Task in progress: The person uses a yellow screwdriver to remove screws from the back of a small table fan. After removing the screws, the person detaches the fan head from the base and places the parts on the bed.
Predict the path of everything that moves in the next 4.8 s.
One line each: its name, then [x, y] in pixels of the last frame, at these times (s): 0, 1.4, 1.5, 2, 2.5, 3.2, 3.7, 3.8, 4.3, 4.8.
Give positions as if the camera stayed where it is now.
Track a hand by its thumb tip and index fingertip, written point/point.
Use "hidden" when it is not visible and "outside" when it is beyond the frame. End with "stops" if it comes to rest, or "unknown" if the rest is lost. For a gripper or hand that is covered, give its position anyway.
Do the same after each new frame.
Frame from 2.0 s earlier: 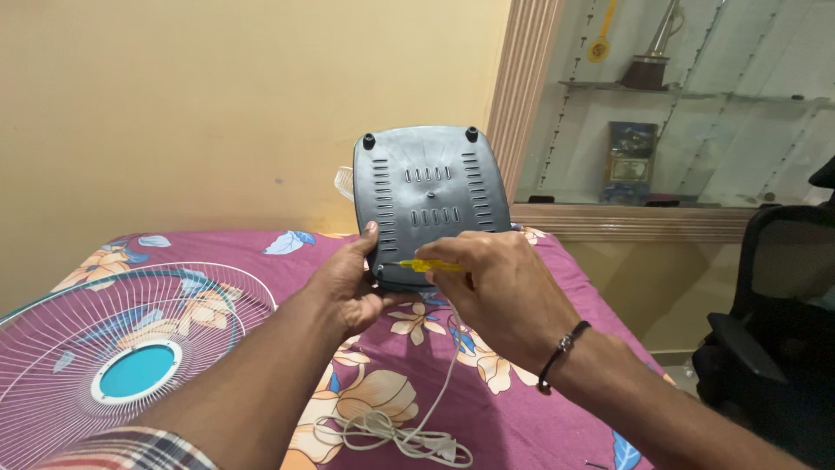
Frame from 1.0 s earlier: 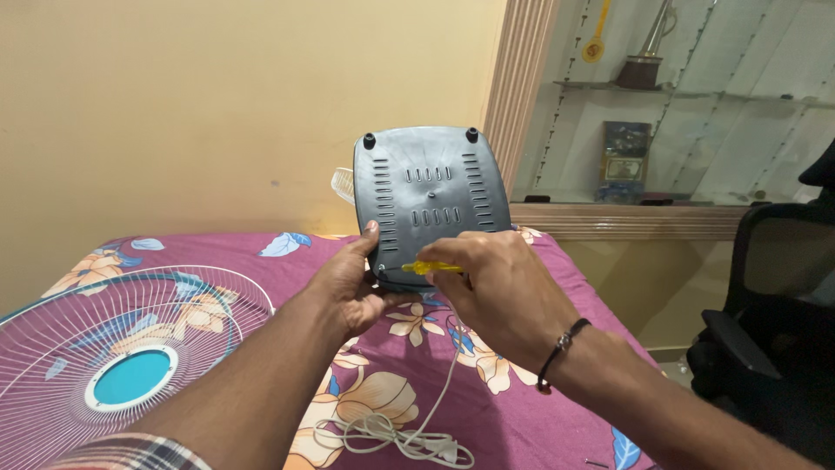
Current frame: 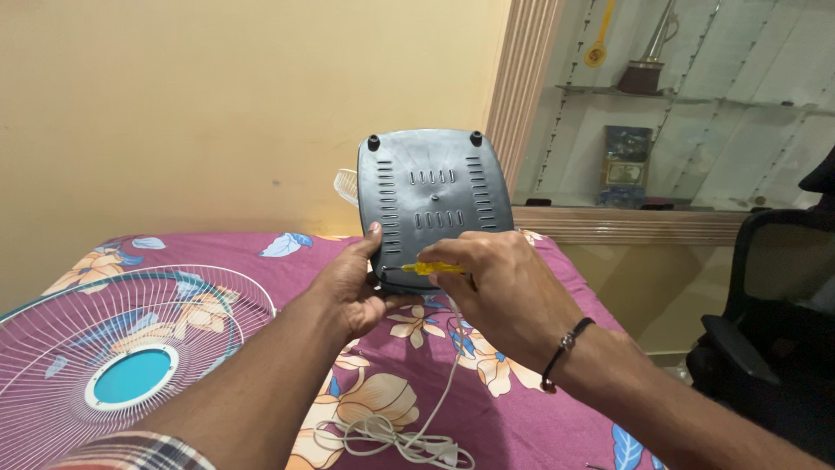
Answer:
yellow screwdriver: [428, 268] [460, 264] [458, 264] [454, 265] [425, 269] [470, 261] [455, 232] [452, 229] [446, 222] [430, 224]
table fan with black base: [434, 208] [452, 211] [453, 210] [456, 212] [450, 211] [455, 208] [440, 193] stops
left hand: [371, 223]/[403, 240] [387, 220]/[424, 241] [388, 219]/[423, 241] [391, 221]/[425, 244] [388, 223]/[422, 244] [384, 240]/[388, 235] [376, 251]/[369, 238] [384, 254]/[370, 244] [396, 245]/[360, 228] [392, 237]/[363, 229]
right hand: [438, 275]/[425, 258] [457, 272]/[450, 254] [458, 273]/[451, 254] [453, 269]/[447, 254] [440, 263]/[449, 268] [470, 266]/[471, 259] [465, 237]/[470, 228] [465, 239]/[467, 230] [457, 230]/[453, 216] [444, 228]/[433, 210]

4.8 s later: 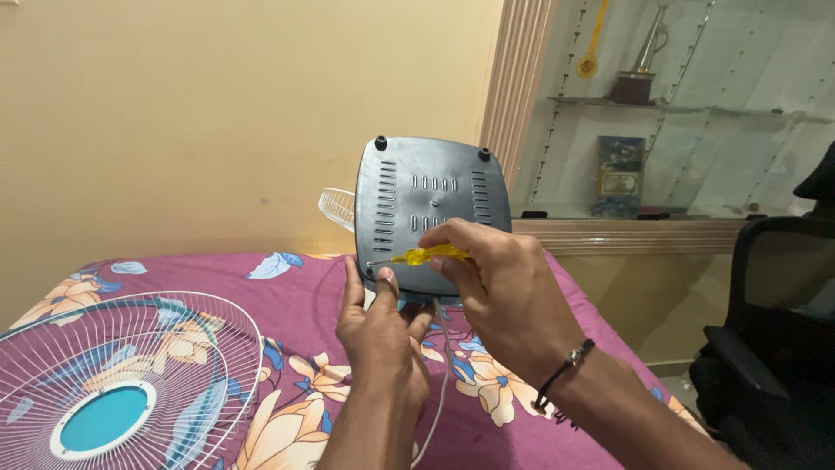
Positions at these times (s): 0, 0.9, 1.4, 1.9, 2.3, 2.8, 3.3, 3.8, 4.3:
yellow screwdriver: [424, 255] [387, 257] [403, 243] [402, 241] [400, 248] [419, 246] [407, 249] [396, 243] [404, 244]
table fan with black base: [432, 213] [414, 215] [422, 220] [419, 220] [430, 224] stops
left hand: [382, 266]/[351, 256] [389, 277]/[356, 270] [393, 275]/[357, 269] [393, 278]/[358, 270] [401, 283]/[367, 271] [399, 279]/[364, 268] stops
right hand: [439, 259]/[427, 240] [393, 234]/[420, 255] [414, 233]/[427, 221] [400, 223]/[414, 222] [385, 220]/[417, 216] [428, 239]/[447, 225] [414, 239]/[421, 236] [385, 222]/[417, 222] [394, 204]/[430, 241]

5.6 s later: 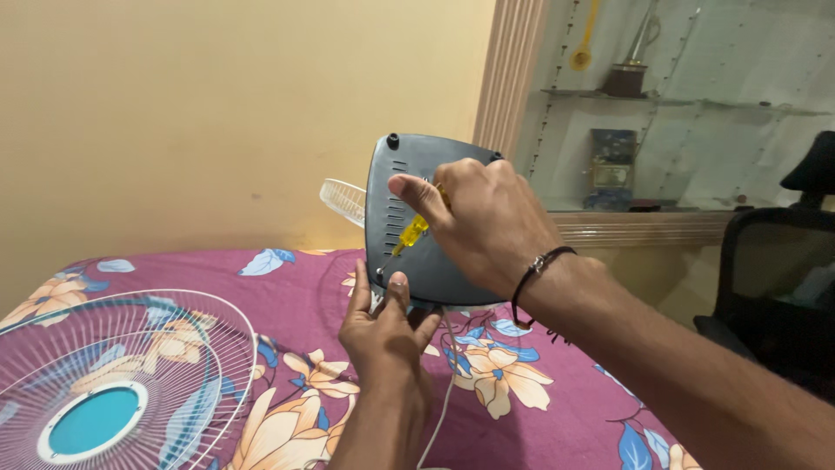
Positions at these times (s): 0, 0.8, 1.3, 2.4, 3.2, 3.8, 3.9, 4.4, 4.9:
yellow screwdriver: [415, 230] [396, 219] [405, 223] [420, 228] [412, 245] [422, 233] [415, 238] [418, 240] [425, 243]
right hand: [397, 186]/[452, 235] [389, 186]/[411, 187] [385, 187]/[431, 207] [419, 222]/[427, 211] [414, 227]/[442, 229] [428, 230]/[423, 217] [420, 233]/[420, 224] [425, 222]/[441, 222] [428, 224]/[458, 256]

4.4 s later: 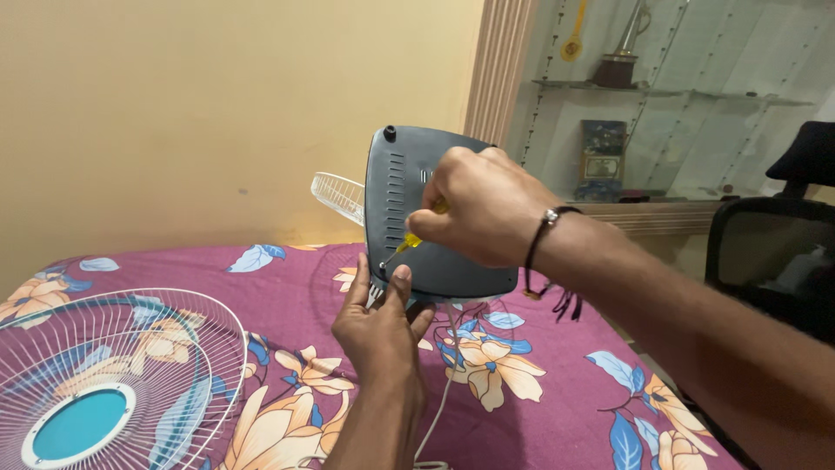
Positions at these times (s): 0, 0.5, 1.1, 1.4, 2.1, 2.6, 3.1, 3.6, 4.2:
right hand: [419, 222]/[435, 221] [422, 223]/[452, 255] [432, 226]/[431, 215] [426, 229]/[423, 226] [411, 224]/[432, 230] [419, 243]/[442, 239] [411, 232]/[425, 232] [419, 228]/[440, 250] [431, 246]/[432, 245]

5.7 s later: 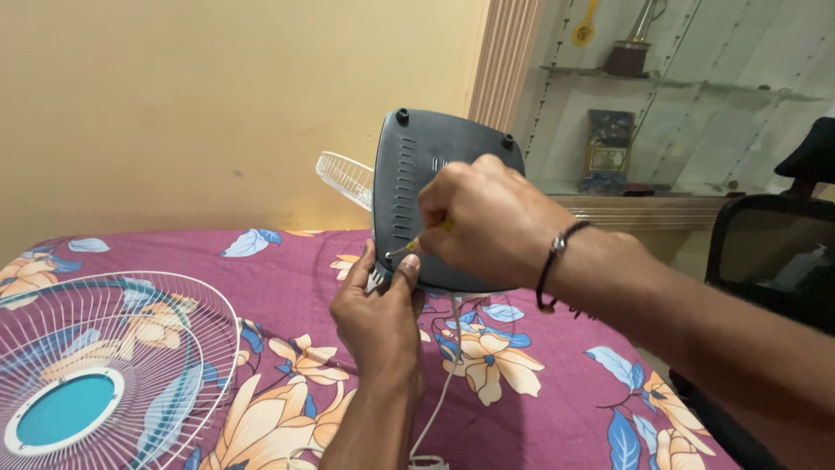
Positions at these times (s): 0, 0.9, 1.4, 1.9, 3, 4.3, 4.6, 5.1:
yellow screwdriver: [416, 242] [419, 260] [427, 253] [416, 253] [452, 239] [440, 248] [434, 249] [408, 249]
left hand: [415, 259]/[382, 239] [409, 260]/[380, 236] [415, 261]/[382, 241] [422, 265]/[392, 249] [396, 254]/[370, 239] [395, 256]/[373, 234] [416, 258]/[355, 255] [422, 248]/[382, 231]
right hand: [428, 238]/[440, 238] [422, 245]/[442, 287] [420, 259]/[441, 252] [425, 250]/[443, 262] [447, 247]/[433, 225] [444, 260]/[423, 239] [447, 258]/[421, 248] [441, 254]/[438, 258]

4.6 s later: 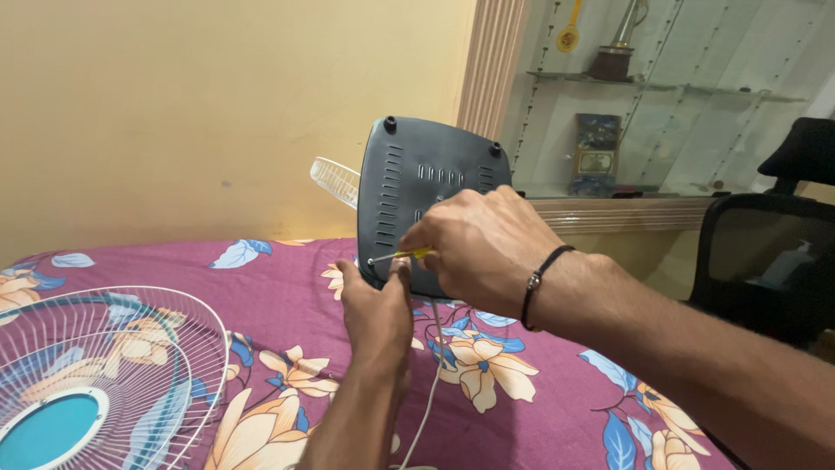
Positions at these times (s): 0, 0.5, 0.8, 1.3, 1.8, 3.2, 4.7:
yellow screwdriver: [417, 253] [391, 254] [393, 257] [416, 258] [428, 271] [418, 254] hidden
table fan with black base: [432, 202] [432, 199] [436, 201] [442, 212] [453, 214] [434, 198] [447, 192]
left hand: [402, 263]/[340, 261] [408, 253]/[367, 236] [411, 251]/[370, 236] [417, 268]/[374, 251] [429, 267]/[376, 245] [411, 236]/[367, 233] [411, 231]/[364, 236]
right hand: [431, 263]/[405, 253] [424, 259]/[422, 263] [417, 256]/[416, 262] [420, 248]/[434, 275] [428, 263]/[444, 265] [427, 261]/[414, 244] [404, 238]/[409, 228]

